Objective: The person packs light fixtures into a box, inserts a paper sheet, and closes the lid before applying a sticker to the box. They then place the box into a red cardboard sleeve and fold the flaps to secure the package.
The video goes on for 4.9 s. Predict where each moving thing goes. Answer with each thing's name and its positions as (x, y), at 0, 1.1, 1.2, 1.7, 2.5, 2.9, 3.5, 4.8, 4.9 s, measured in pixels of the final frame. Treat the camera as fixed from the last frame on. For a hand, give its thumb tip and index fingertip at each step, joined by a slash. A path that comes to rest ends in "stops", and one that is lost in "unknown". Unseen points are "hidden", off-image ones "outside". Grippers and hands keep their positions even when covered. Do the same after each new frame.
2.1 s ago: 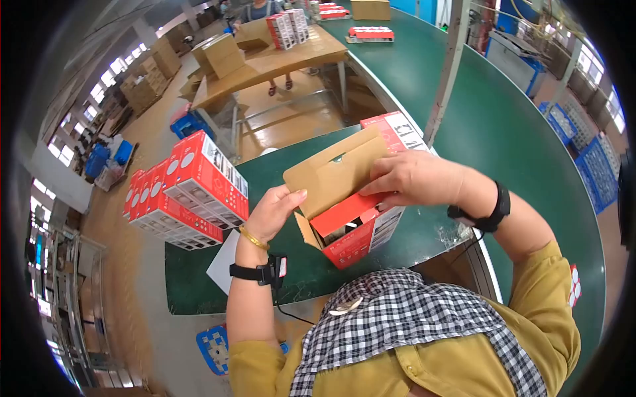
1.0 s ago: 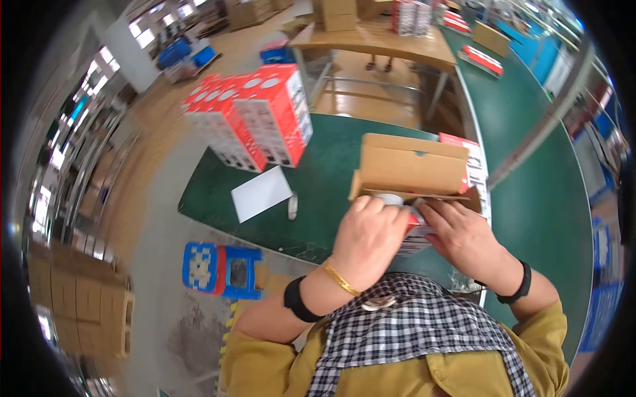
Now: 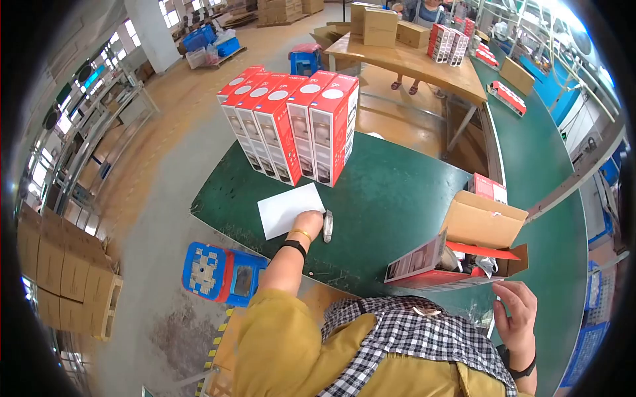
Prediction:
white paper sheet: (289, 209) (497, 347) (527, 358) (548, 341) (567, 266) (565, 256) (550, 257) (509, 268) (509, 273)
left hand: (316, 219)/(314, 219) (515, 265)/(514, 265) (527, 274)/(524, 281) (478, 298)/(479, 293) (449, 288)/(459, 284) (451, 286)/(460, 282) (453, 284)/(462, 277) (462, 275)/(468, 267) (461, 273)/(467, 267)
right hand: (495, 304)/(498, 288) (535, 312)/(568, 245) (549, 311)/(559, 261) (563, 316)/(561, 308) (565, 283)/(568, 262) (555, 276)/(553, 253) (538, 265)/(532, 252) (504, 272)/(502, 264) (504, 274)/(503, 265)

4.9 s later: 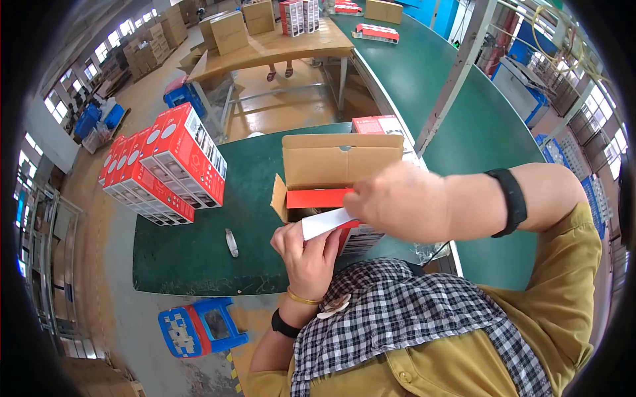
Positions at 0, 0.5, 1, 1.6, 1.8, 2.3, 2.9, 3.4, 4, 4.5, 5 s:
red product box: (338, 210) (344, 210) (343, 209) (338, 204) (339, 207) (346, 206) (356, 214) stops
white paper sheet: (331, 222) (347, 205) (341, 201) (348, 205) (346, 209) (334, 225) (345, 234) (354, 241) hidden hidden hidden
left hand: (335, 233)/(330, 226) (337, 230)/(335, 221) (335, 228)/(334, 219) (305, 236)/(290, 225) (331, 253)/(290, 205) (335, 242)/(306, 203) (341, 253)/(317, 212) (340, 258)/(314, 221) (338, 256)/(313, 218) (337, 256)/(314, 216) (339, 255)/(324, 231)
right hand: (374, 214)/(368, 204) (388, 198)/(383, 187) (383, 203)/(377, 191) (385, 197)/(362, 190) (374, 209)/(358, 206) (372, 253)/(356, 222) (391, 224)/(385, 223) (375, 250)/(385, 239) (368, 256)/(364, 239) (374, 265)/(363, 239) (389, 239)/(383, 233)

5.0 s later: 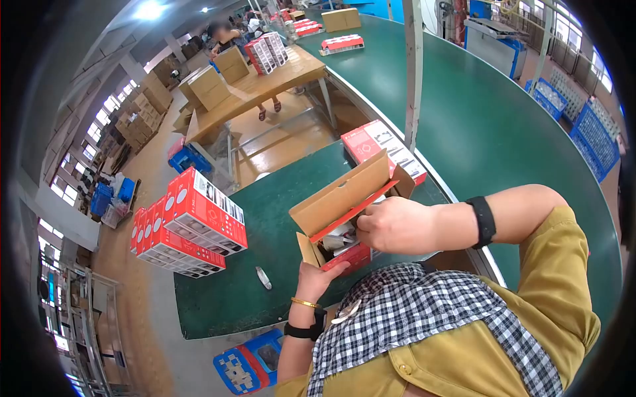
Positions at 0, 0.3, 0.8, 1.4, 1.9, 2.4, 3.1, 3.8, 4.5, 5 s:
red product box: (350, 226) (349, 227) (349, 230) (356, 227) (358, 225) (352, 224) (364, 202) (381, 214) (378, 213) (388, 217)
left hand: (348, 263)/(331, 245) (348, 263)/(330, 248) (343, 270)/(311, 235) (318, 200)/(312, 188) (320, 203)/(313, 188) (304, 234)/(304, 211) (340, 219)/(334, 198) (339, 207)/(335, 190) (341, 203)/(343, 200) (339, 238)/(349, 225)
right hand: (380, 237)/(373, 234) (380, 236)/(371, 233) (377, 261)/(371, 245) (375, 238)/(359, 227) (380, 225)/(359, 218) (354, 233)/(341, 224) (332, 201)/(329, 184) (427, 161)/(389, 154) (403, 188)/(385, 168) (431, 190)/(407, 187)

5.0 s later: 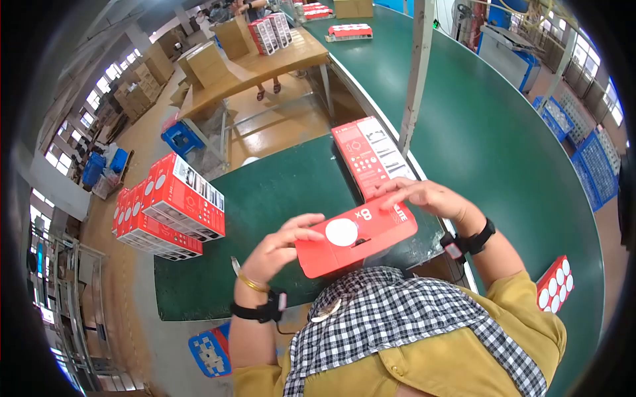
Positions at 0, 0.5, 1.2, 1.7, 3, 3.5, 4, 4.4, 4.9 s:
red product box: (358, 238) (357, 234) (358, 232) (356, 231) (333, 219) (336, 181) (372, 153) stops
small metal knife: (236, 265) (236, 265) (236, 265) (236, 265) (236, 265) (236, 265) (236, 265) (248, 247) (311, 212)
left hand: (303, 253)/(316, 240) (330, 254)/(333, 226) (329, 258)/(334, 235) (332, 256)/(336, 231) (308, 201)/(306, 189) (265, 153)/(255, 138) (231, 271)/(227, 271) (257, 256)/(253, 258) (182, 196)/(167, 187)
right hand: (410, 215)/(385, 207) (392, 228)/(378, 206) (397, 233)/(382, 219) (376, 251)/(362, 243) (373, 251)/(375, 224) (389, 189)/(388, 179) (403, 152)/(405, 160) (340, 197)/(338, 194) (323, 215)/(319, 215)

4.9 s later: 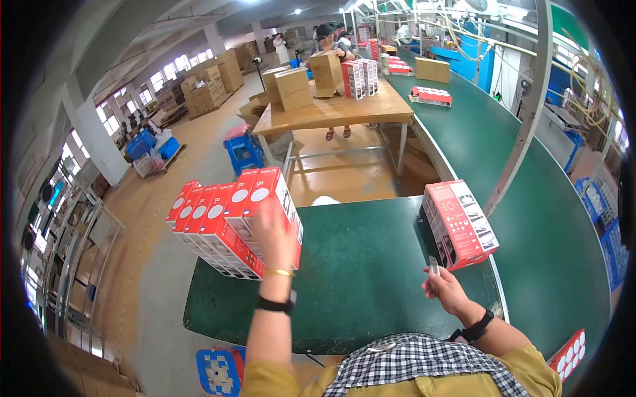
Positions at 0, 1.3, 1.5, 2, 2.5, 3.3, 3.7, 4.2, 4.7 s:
small metal knife: (434, 270) (450, 282) (452, 282) (453, 283) (454, 282) (451, 280) (447, 288) (475, 265) (449, 277)
red product box: (276, 211) (391, 270) (392, 271) (393, 270) (395, 271) (401, 270) (405, 271) (399, 288) (402, 288)
left hand: (294, 221)/(279, 205) (397, 311)/(403, 289) (398, 312)/(404, 289) (398, 311)/(404, 289) (398, 312)/(405, 289) (398, 306)/(405, 285) (396, 306)/(404, 284) (359, 293)/(374, 272) (392, 289)/(400, 279)
right hand: (432, 274)/(424, 273) (435, 281)/(430, 292) (437, 282)/(431, 293) (438, 283)/(433, 295) (438, 282)/(433, 293) (431, 279)/(425, 286) (428, 290)/(423, 295) (447, 276)/(443, 260) (432, 285)/(431, 266)

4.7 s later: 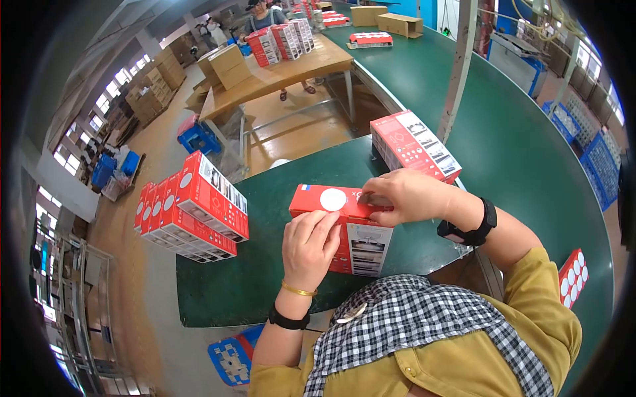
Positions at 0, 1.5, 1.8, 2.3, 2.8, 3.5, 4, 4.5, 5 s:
small metal knife: (376, 201) (448, 285) (421, 275) (362, 249) (274, 278) hidden hidden hidden (311, 254)
red product box: (346, 226) (392, 263) (390, 260) (395, 249) (397, 252) (409, 253) (404, 246) stops
left hand: (333, 228)/(335, 216) (361, 257)/(348, 236) (359, 255)/(345, 234) (353, 260)/(356, 260) (275, 255)/(268, 246) (371, 237)/(369, 220) (372, 225)/(368, 207) stops
right hand: (374, 216)/(370, 196) (439, 293)/(439, 283) (466, 292)/(472, 282) (386, 250)/(380, 243) (450, 267)/(448, 260) (435, 275)/(434, 271) (435, 289)/(433, 286) (443, 245)/(437, 240) (442, 235)/(441, 224)

